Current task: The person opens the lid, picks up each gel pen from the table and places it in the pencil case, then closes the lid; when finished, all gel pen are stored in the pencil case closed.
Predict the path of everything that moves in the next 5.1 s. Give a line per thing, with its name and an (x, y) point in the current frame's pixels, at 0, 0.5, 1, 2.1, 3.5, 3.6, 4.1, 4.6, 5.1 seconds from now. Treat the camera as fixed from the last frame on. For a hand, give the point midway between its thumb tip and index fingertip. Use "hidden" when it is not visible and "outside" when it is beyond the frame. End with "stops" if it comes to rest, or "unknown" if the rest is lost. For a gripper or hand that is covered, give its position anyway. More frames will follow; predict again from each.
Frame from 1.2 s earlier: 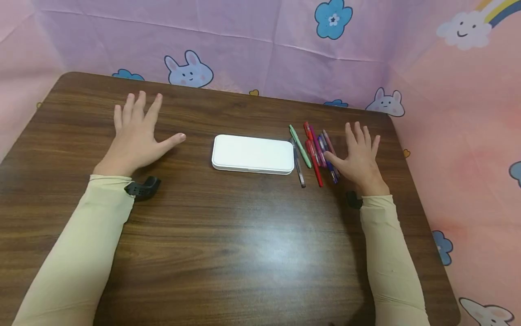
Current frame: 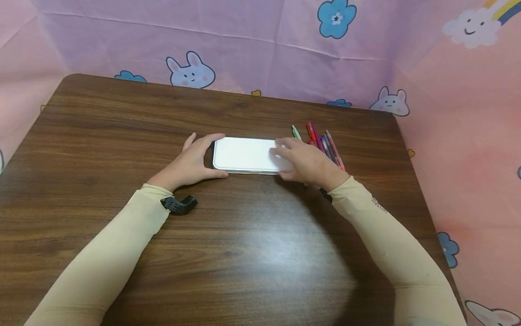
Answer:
white pencil case: (254, 155) (253, 154) (254, 153) (255, 144) stops
pink translucent gel pen: (334, 148) (334, 148) (334, 148) (334, 148) (334, 148) (334, 148) (336, 150) (339, 151) (342, 140)
right hand: (266, 163) (266, 161) (271, 152) (282, 117) (334, 162) (334, 162) (335, 164) (338, 165) (345, 154)

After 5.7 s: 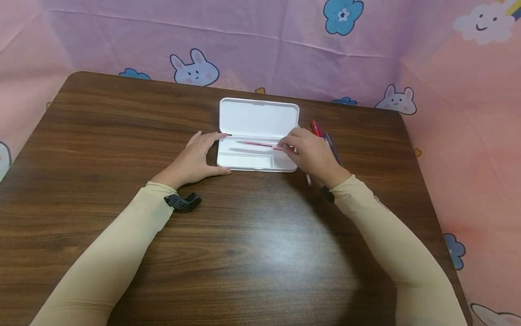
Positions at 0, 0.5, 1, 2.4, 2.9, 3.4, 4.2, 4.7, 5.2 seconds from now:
pink translucent gel pen: (263, 145) (253, 148) stops
black gel pen: hidden hidden hidden (335, 152) (338, 151) (347, 146) (259, 147) (253, 151) (254, 152)
right hand: (273, 149) (259, 149) (261, 150) (336, 167) (342, 166) (353, 159) (273, 150) (264, 152) (264, 154)

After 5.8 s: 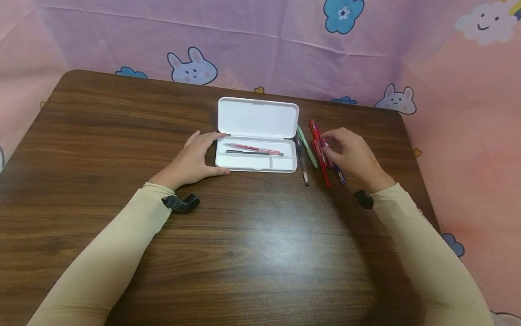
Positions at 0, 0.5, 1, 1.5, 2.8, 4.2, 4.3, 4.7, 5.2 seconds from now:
blue gel pen: (334, 159) (333, 159) (335, 158) (341, 160) (254, 146) stops
right hand: (313, 145) (333, 173) (336, 174) (346, 176) (267, 149) (292, 145) (304, 146) (329, 157) (321, 161)

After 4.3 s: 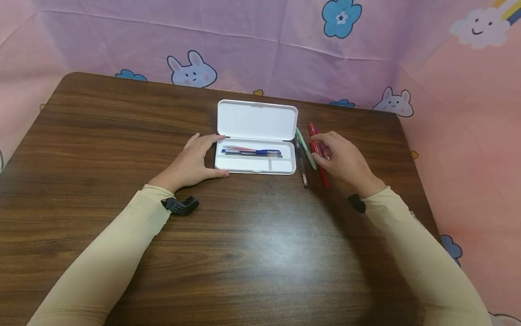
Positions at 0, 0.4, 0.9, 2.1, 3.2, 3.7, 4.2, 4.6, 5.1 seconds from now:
magenta gel pen: (324, 150) (324, 150) (324, 149) (325, 147) (250, 145) stops
right hand: (303, 148) (328, 159) (319, 163) (331, 160) (262, 146) (261, 147) (295, 141) (327, 154) (318, 160)

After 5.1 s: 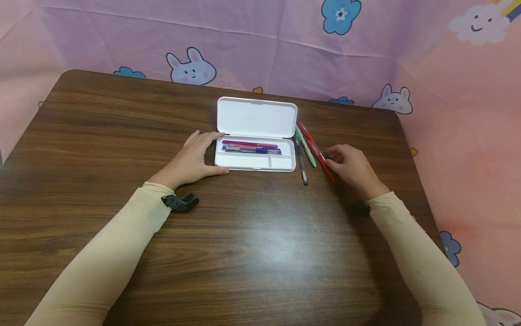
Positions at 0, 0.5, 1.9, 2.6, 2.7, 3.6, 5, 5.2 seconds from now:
clear gel pen with red cap: (312, 141) (315, 142) (254, 141) stops
solid red gel pen: (322, 162) (322, 162) hidden hidden hidden (321, 161) (288, 140) (265, 140)
right hand: (318, 158) (322, 158) (270, 145) (277, 143) (288, 143) (322, 174) (300, 152) (277, 148)

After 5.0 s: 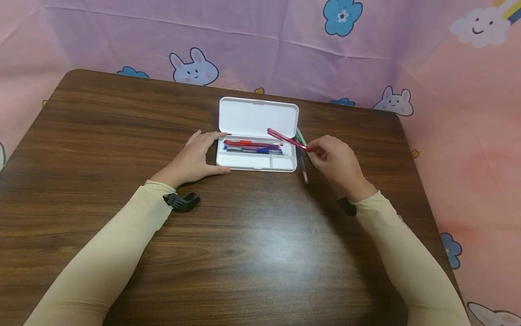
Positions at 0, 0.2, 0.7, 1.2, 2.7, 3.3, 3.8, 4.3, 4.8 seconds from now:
solid red gel pen: (289, 140) (266, 140) (251, 145) stops
mint green gel pen: hidden hidden hidden hidden (306, 147) (312, 145) (304, 131) (257, 136) (250, 145)
right hand: (302, 153) (278, 148) (263, 147) (261, 147) (303, 157) (315, 158) (310, 147) (270, 145) (260, 148)

